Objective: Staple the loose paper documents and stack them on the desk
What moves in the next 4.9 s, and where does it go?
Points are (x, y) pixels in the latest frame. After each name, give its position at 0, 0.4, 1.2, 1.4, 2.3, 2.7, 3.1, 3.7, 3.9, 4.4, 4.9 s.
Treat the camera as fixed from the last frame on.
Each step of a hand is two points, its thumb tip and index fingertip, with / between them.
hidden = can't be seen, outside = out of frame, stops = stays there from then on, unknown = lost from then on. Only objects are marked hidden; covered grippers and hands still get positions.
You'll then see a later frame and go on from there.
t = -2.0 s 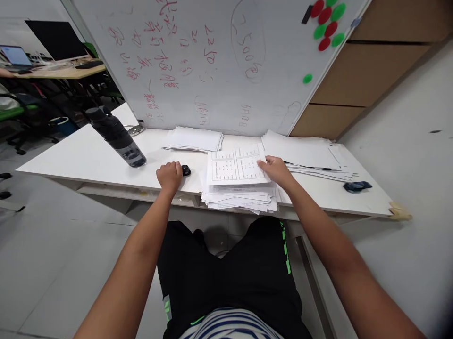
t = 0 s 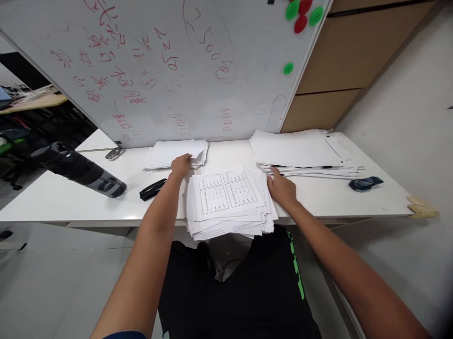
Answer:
paper document with blank cover: (177, 153) (178, 153) (196, 155) (216, 177) (230, 190) (226, 184) (226, 186) (227, 206) (227, 208) (222, 190) (188, 182)
left hand: (191, 159)/(192, 157) (188, 157)/(188, 163) (200, 153)/(185, 162) (228, 194)/(215, 203) (192, 212)/(186, 187) (198, 201)/(192, 194) (205, 202)/(204, 194) (203, 214)/(202, 207) (204, 216)/(202, 210) (162, 191)/(151, 182) (159, 191)/(155, 185)
right hand: (270, 177)/(273, 169) (269, 177)/(272, 169) (272, 172)/(272, 164) (284, 176)/(254, 174) (269, 209)/(256, 200) (254, 197)/(250, 190) (250, 198)/(245, 194) (254, 214)/(250, 208) (254, 215)/(250, 209) (244, 195)/(240, 191) (202, 181)/(202, 179)

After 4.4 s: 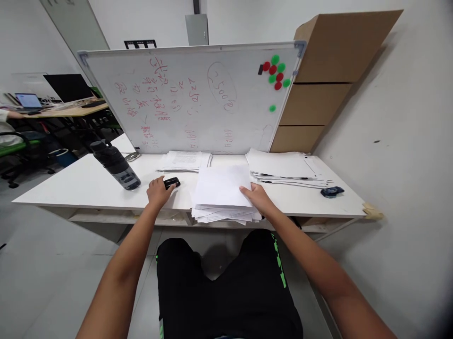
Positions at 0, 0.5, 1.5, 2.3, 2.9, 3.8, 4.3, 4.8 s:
paper document with blank cover: (223, 186) (195, 180) (192, 185) (191, 186) (188, 186) (216, 184) (224, 200) (224, 200)
left hand: (174, 185)/(165, 178) (171, 186)/(167, 181) (180, 170)/(174, 171) (166, 169)/(167, 169) (165, 180)/(169, 185) (165, 181)/(167, 186) (165, 180)/(168, 186) (166, 177)/(160, 173)
right hand: (240, 186)/(237, 186) (208, 178)/(207, 178) (206, 179)/(207, 172) (204, 179)/(202, 177) (204, 182)/(203, 184) (235, 178)/(236, 183) (253, 185)/(255, 179) (258, 187)/(259, 188)

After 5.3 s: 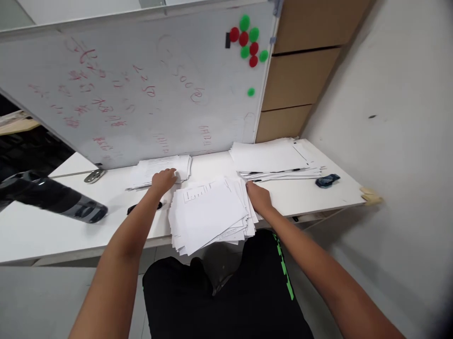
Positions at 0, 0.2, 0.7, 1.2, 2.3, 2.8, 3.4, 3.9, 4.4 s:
paper document printed with text paragraphs: (161, 169) (161, 169) (158, 169) (169, 169) (205, 207) (197, 204) (203, 205) (213, 272) (200, 224)
left hand: (176, 176)/(175, 170) (176, 177)/(175, 177) (170, 171)/(170, 171) (172, 168)/(173, 169) (166, 251)/(168, 243) (169, 243)/(172, 227) (182, 227)/(183, 218) (181, 301)/(187, 284) (155, 240)/(160, 230)
right hand: (249, 189)/(248, 190) (250, 190)/(248, 190) (250, 190)/(248, 189) (250, 189)/(248, 189) (239, 220)/(234, 213) (227, 216)/(222, 209) (225, 212)/(225, 208) (238, 282)/(233, 266) (217, 229)/(217, 224)

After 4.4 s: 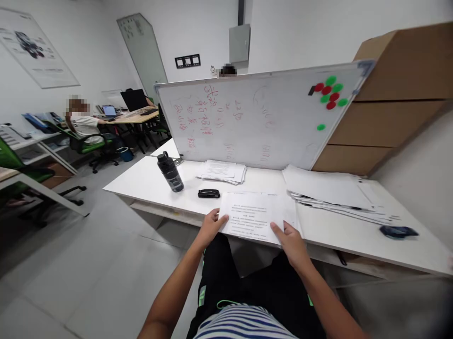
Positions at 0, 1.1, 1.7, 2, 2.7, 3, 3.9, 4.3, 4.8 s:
black stapler: (209, 194) (209, 203) (210, 206) stops
paper document printed with text paragraphs: (251, 217) (241, 214) (235, 217) (232, 217) (231, 217) (231, 219) stops
left hand: (225, 213)/(224, 209) (212, 205)/(210, 200) (213, 208)/(212, 204) stops
right hand: (271, 222)/(268, 221) (258, 218)/(254, 219) (248, 219)/(247, 215) (247, 219)/(245, 215) (246, 221)/(244, 216) (247, 222)/(245, 215) (249, 222)/(251, 213) (247, 224)/(246, 215) (245, 224)/(242, 218)

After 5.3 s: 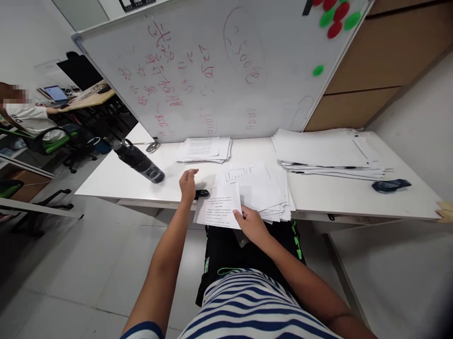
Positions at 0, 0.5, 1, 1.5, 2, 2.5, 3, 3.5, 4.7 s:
paper document printed with text paragraphs: (218, 203) (232, 201) (239, 202) (248, 190) (248, 190) (248, 190) (248, 190) (248, 190) hidden
paper document with dark header stripe: (204, 148) (204, 148) (204, 148) (204, 148) (204, 148) (202, 147) (203, 146) (266, 153) (252, 176)
left hand: (192, 173)/(197, 172) (190, 187)/(195, 193) (189, 188)/(194, 194) (187, 186)/(191, 189) (197, 157)/(196, 156) (214, 153)/(212, 152) (213, 149)/(212, 150) (258, 148)/(254, 152) (219, 167)/(219, 165)
right hand: (235, 210)/(231, 215) (245, 203)/(240, 206) (262, 202)/(256, 202) (287, 180)/(296, 176) (296, 180)/(297, 175) (297, 180)/(296, 173) (296, 180)/(296, 173) (297, 180)/(296, 173) (287, 189)/(281, 184)

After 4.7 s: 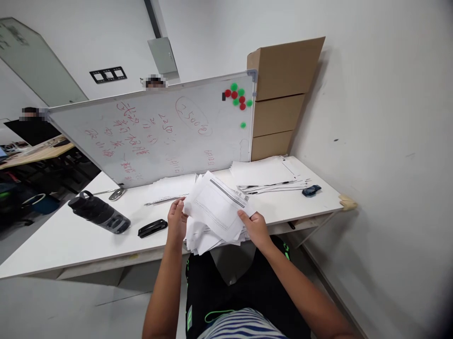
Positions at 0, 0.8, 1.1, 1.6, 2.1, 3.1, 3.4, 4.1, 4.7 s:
black stapler: (152, 228) (152, 228) (152, 228) (152, 228) (152, 228) (155, 227) (156, 228) (161, 235) (162, 234)
paper document with dark header stripe: (215, 204) (215, 207) (211, 210) (208, 211) (209, 210) (216, 217) (200, 220) (197, 224) (186, 240)
left hand: (184, 202)/(185, 200) (194, 218)/(191, 209) (192, 214)/(190, 207) (191, 217)/(189, 215) (193, 214)/(192, 212) (161, 229)/(151, 222) (157, 230)/(152, 224) (163, 237)/(158, 230) (164, 237)/(160, 229)
right hand: (239, 210)/(237, 207) (237, 205)/(235, 202) (231, 205)/(233, 206) (228, 211)/(230, 213) (230, 210)/(236, 214) (235, 214)/(236, 214) (216, 213)/(222, 215) (212, 219)/(212, 218) (197, 230)/(197, 221)

